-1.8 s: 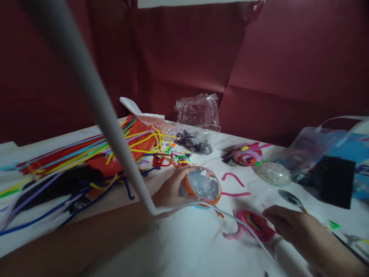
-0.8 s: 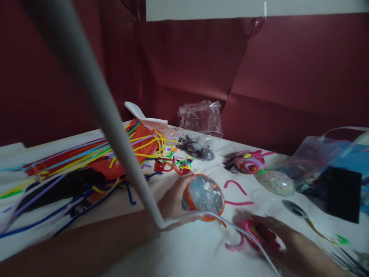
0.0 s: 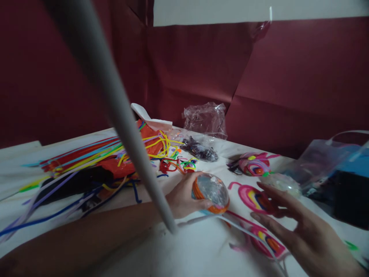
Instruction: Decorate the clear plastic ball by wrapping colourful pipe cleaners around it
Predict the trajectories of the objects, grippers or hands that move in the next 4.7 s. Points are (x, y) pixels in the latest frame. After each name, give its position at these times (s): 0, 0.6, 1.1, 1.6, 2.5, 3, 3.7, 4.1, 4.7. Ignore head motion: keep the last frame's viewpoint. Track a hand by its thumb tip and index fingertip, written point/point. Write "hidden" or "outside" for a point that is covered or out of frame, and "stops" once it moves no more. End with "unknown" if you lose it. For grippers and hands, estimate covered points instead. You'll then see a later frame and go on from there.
pink, yellow and orange pipe cleaner coil: (251, 211) (218, 190) (217, 189) (216, 188) (216, 187) (214, 189) (211, 191) stops
left hand: (213, 207)/(208, 176) (210, 203)/(210, 176) (211, 194)/(209, 175) (207, 186)/(208, 176) (210, 190)/(208, 180) (207, 187)/(206, 179) (203, 188)/(203, 172) (206, 193)/(211, 181) (204, 185)/(210, 177)

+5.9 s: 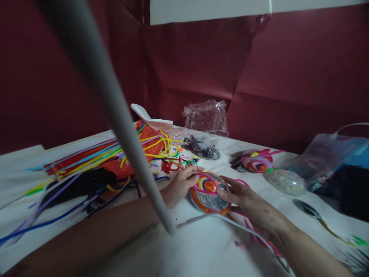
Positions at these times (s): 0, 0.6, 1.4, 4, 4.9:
pink, yellow and orange pipe cleaner coil: (208, 185) (216, 187) (203, 178) stops
pink, yellow and orange pipe cleaner coil: (271, 246) (271, 246) (271, 246) (243, 182) (228, 187)
left hand: (204, 176)/(205, 171) (208, 180)/(206, 176) (195, 173)/(196, 171) (222, 220)/(218, 178) (222, 223)/(218, 180)
right hand: (215, 186)/(212, 178) (225, 191)/(217, 180) (211, 179)/(212, 178) (242, 193)/(242, 197) (233, 190)/(235, 203)

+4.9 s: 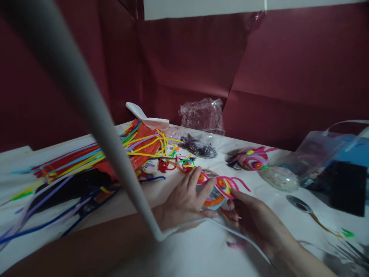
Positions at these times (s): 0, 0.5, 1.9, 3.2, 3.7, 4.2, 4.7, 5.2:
pink, yellow and orange pipe cleaner coil: (202, 178) (209, 186) (208, 176) (211, 178) (211, 179) (212, 180) (204, 173) (207, 172)
pink, yellow and orange pipe cleaner coil: (224, 186) (235, 180) (230, 180) (228, 184) (224, 185) (224, 187) (223, 185) (222, 189)
left hand: (219, 223)/(214, 179) (225, 226)/(225, 187) (211, 182)/(214, 170) (205, 181)/(213, 172) (211, 186)/(214, 173) (216, 194)/(214, 172) (217, 207)/(216, 172) (207, 201)/(219, 176)
right hand: (229, 189)/(231, 201) (240, 186)/(233, 187) (234, 183)/(232, 188) (231, 190)/(231, 194) (225, 192)/(222, 178) (224, 194)/(223, 177) (227, 189)/(219, 178) (224, 190)/(221, 183)

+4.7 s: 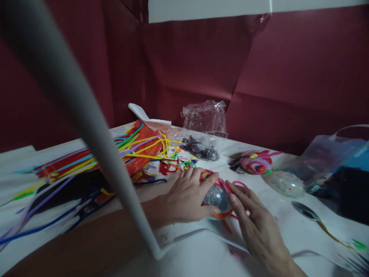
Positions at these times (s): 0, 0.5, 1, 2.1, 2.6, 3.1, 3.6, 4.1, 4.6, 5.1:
pink, yellow and orange pipe cleaner coil: (206, 177) (210, 176) (216, 176) hidden hidden hidden hidden hidden hidden hidden
pink, yellow and orange pipe cleaner coil: (226, 189) (226, 193) (215, 197) (219, 187) (220, 187) (219, 188) (218, 188) (219, 191) (218, 189) (218, 188)
left hand: (219, 212)/(219, 175) (209, 206)/(222, 180) (209, 195)/(221, 176) (214, 197)/(222, 179) (214, 196)/(223, 179) (213, 199)/(222, 180) (210, 197)/(221, 179) (210, 198)/(226, 181) (211, 196)/(218, 178) (211, 193)/(218, 174)
right hand: (231, 195)/(222, 182) (227, 195)/(224, 187) (232, 188)/(225, 181) (222, 188)/(228, 187) (220, 189)/(229, 190) (220, 192)/(227, 186) (222, 194)/(226, 179) (231, 189)/(225, 182) (232, 191)/(228, 183) (232, 192)/(229, 183)

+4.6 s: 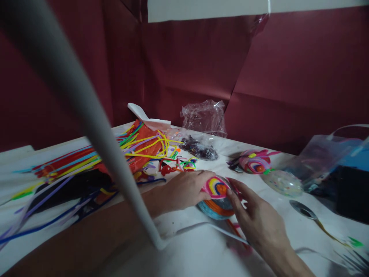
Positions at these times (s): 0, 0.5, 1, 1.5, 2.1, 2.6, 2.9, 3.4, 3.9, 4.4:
pink, yellow and orange pipe cleaner coil: (217, 188) (217, 187) (215, 185) (218, 185) (217, 185) (213, 182) (218, 184) (219, 183) (218, 185) (215, 180)
left hand: (210, 196)/(217, 177) (210, 192)/(217, 174) (216, 198)/(214, 172) (214, 190)/(214, 173) (208, 184)/(217, 178) (209, 192)/(222, 182) (212, 193)/(222, 182) (209, 189)/(220, 180) (212, 189)/(223, 178) (213, 190)/(224, 184)
right hand: (231, 190)/(227, 182) (231, 191)/(228, 182) (227, 189)/(224, 180) (230, 191)/(225, 182) (229, 189)/(224, 182) (228, 190)/(222, 181) (229, 193)/(224, 182) (229, 193)/(226, 185) (232, 197)/(222, 183) (234, 205)/(222, 186)

